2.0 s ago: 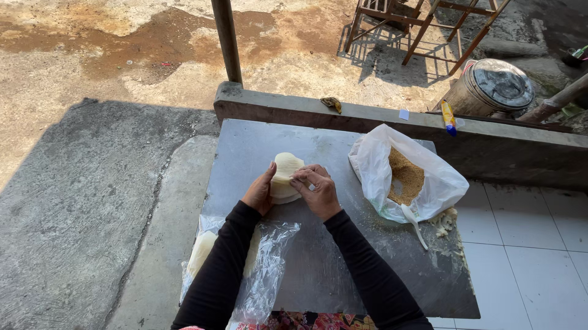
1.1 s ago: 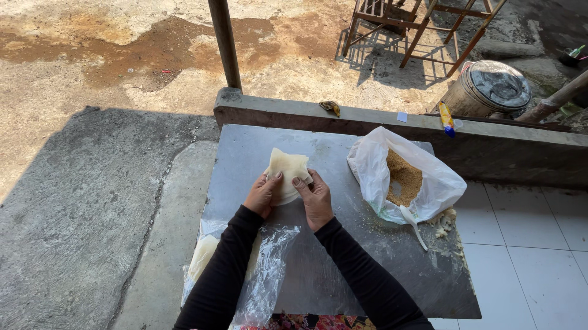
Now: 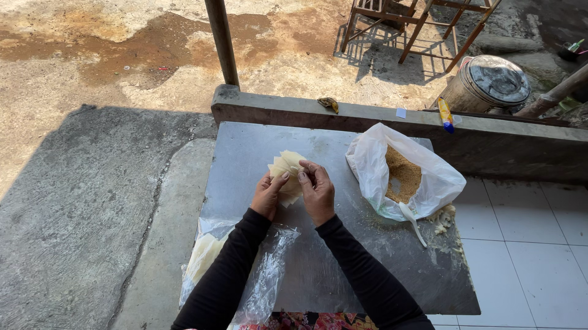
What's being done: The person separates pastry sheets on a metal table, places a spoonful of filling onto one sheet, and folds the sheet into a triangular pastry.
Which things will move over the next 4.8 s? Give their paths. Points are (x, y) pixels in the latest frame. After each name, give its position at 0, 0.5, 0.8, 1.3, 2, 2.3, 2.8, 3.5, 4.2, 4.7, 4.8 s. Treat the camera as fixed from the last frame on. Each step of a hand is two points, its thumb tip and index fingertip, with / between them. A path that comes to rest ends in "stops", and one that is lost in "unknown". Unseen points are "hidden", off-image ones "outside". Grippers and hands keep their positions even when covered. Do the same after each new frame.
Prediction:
stack of pastry sheets: (288, 174) (279, 179) (280, 180) (280, 180) (282, 179) (281, 178) (282, 179) (285, 182) (292, 187) (292, 186) (287, 185)
triangular pastry sheet: hidden hidden hidden (292, 165) (350, 146) (316, 150) (315, 153) stops
left hand: (284, 175)/(288, 167) (274, 168)/(278, 166) (275, 169)/(280, 167) (271, 168)/(277, 166) (270, 166)/(278, 165) (270, 165)/(278, 165) (272, 167)/(278, 166) (280, 172)/(287, 170) (291, 183)/(294, 176) (289, 180)/(292, 173) (286, 177)/(290, 169)
right hand: (302, 173)/(302, 162) (283, 193)/(289, 168) (292, 184)/(296, 169) (298, 179)/(296, 167) (351, 142)/(353, 145) (316, 160)/(316, 154) (313, 163)/(311, 156) (297, 186)/(296, 171) (314, 173)/(309, 170) (312, 176)/(310, 169) (299, 189)/(295, 180)

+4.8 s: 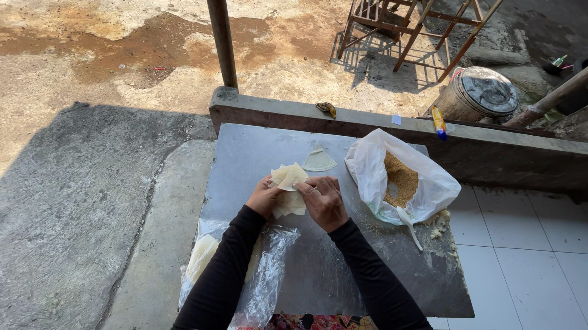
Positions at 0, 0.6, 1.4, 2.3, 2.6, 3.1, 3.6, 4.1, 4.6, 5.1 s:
triangular pastry sheet: hidden hidden hidden (341, 151) (317, 161) stops
triangular pastry sheet: hidden hidden hidden hidden hidden hidden hidden hidden (302, 182) (352, 156)
left hand: (287, 181)/(291, 173) (280, 181)/(291, 179) (282, 185)/(291, 187) (289, 192)/(293, 192) (289, 191)/(293, 191) (290, 189)/(295, 190) (289, 188)/(294, 188) stops
right hand: (301, 192)/(298, 183) (309, 198)/(308, 186) (299, 212)/(294, 198) (341, 160)/(340, 155) (326, 172)/(321, 163) (324, 175)/(318, 169) (326, 174)/(322, 164) (297, 203)/(298, 186) (311, 185)/(306, 181) (355, 160)/(357, 156)

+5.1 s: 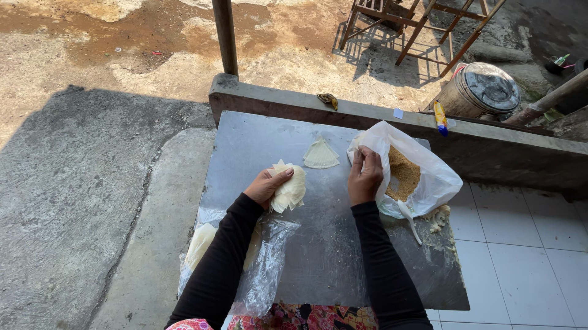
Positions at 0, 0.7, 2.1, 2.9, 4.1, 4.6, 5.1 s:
triangular pastry sheet: (355, 149) (319, 154) (319, 154) (319, 154) (319, 154) (319, 154) hidden
triangular pastry sheet: hidden hidden hidden hidden hidden (320, 176) (319, 158)
left hand: (289, 170)/(295, 177) (288, 170)/(296, 175) (277, 157)/(292, 170) (282, 170)/(293, 174) (281, 164)/(290, 169) (290, 174)/(297, 176) (289, 172)/(295, 173)
right hand: (357, 153)/(359, 150) (325, 168)/(320, 159) (302, 197)/(307, 176) (307, 180)/(306, 176) (295, 197)/(299, 189) (329, 161)/(331, 158) (335, 160)/(337, 153)

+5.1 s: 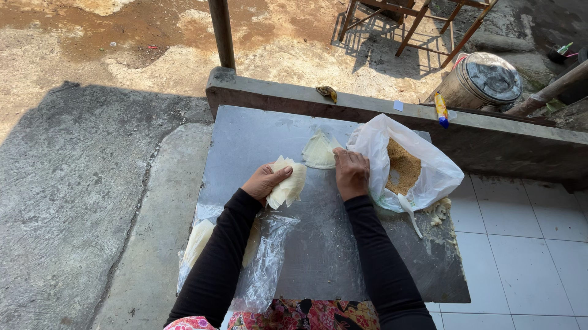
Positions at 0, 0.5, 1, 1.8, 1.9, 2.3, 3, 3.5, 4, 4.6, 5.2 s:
triangular pastry sheet: hidden hidden hidden hidden hidden hidden (351, 151) (311, 165) stops
left hand: (288, 168)/(295, 170) (289, 168)/(295, 170) (289, 168)/(295, 170) (282, 159)/(293, 167) (281, 157)/(292, 166) (276, 157)/(293, 170) (291, 166)/(300, 171) (286, 162)/(296, 167) (287, 162)/(297, 168) (271, 149)/(291, 162) (274, 154)/(293, 167)
right hand: (335, 156)/(337, 149) (323, 170)/(317, 161) (320, 172)/(316, 165) (305, 193)/(310, 170) (296, 196)/(295, 176) (298, 193)/(294, 184) (355, 147)/(359, 145) (318, 169)/(319, 164) (315, 175)/(315, 170) (308, 185)/(309, 169) (289, 193)/(279, 180)

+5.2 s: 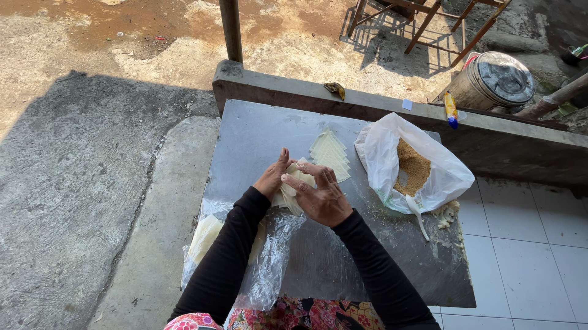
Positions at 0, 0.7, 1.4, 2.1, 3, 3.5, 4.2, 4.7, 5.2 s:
stack of pastry sheets: (292, 187) (293, 181) (297, 180) (296, 180) (295, 179) (303, 177) (297, 171) stops
triangular pastry sheet: hidden hidden (360, 153) (326, 170) (331, 168) (331, 168) hidden hidden hidden
left hand: (282, 152)/(300, 165) (283, 149)/(302, 161) (299, 164)/(305, 163) (298, 163)/(303, 162) (283, 150)/(298, 161) (298, 165)/(308, 161) stops
right hand: (296, 192)/(287, 179) (304, 181)/(305, 173) (364, 156)/(369, 152) (338, 176)/(334, 169) (330, 181)/(334, 165) (314, 191)/(317, 179) (352, 166)/(352, 159) (340, 182)/(338, 176) (332, 193)/(335, 183)

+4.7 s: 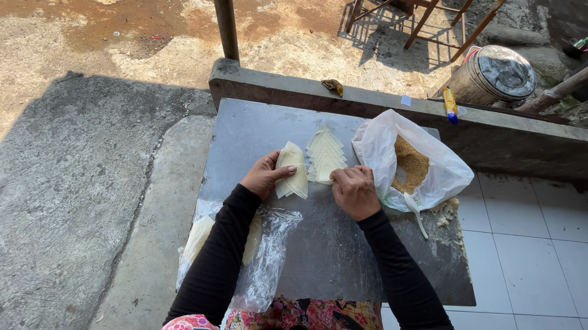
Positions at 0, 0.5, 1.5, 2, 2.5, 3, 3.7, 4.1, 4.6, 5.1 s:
stack of pastry sheets: (292, 171) (292, 172) (294, 174) (296, 178) (293, 172) (292, 172) (294, 172) (295, 171) (301, 175) (316, 180)
triangular pastry sheet: hidden hidden hidden (317, 181) (329, 184) (325, 184) (326, 184) (326, 184) (331, 185) (331, 185)
left hand: (294, 168)/(295, 154) (292, 166)/(295, 156) (291, 164)/(296, 159) (294, 166)/(300, 164) (287, 159)/(293, 158) (287, 160)/(293, 159) (288, 159)/(294, 158) (289, 160)/(294, 159) (294, 163)/(301, 161) (307, 177)/(314, 174)
right hand: (337, 181)/(335, 176) (329, 193)/(332, 182) (305, 204)/(308, 180) (318, 184)/(321, 175) (340, 174)/(341, 168) (335, 188)/(334, 181) (337, 190)/(334, 183) (333, 194)/(332, 184) (336, 188)/(340, 177) (317, 210)/(328, 180)

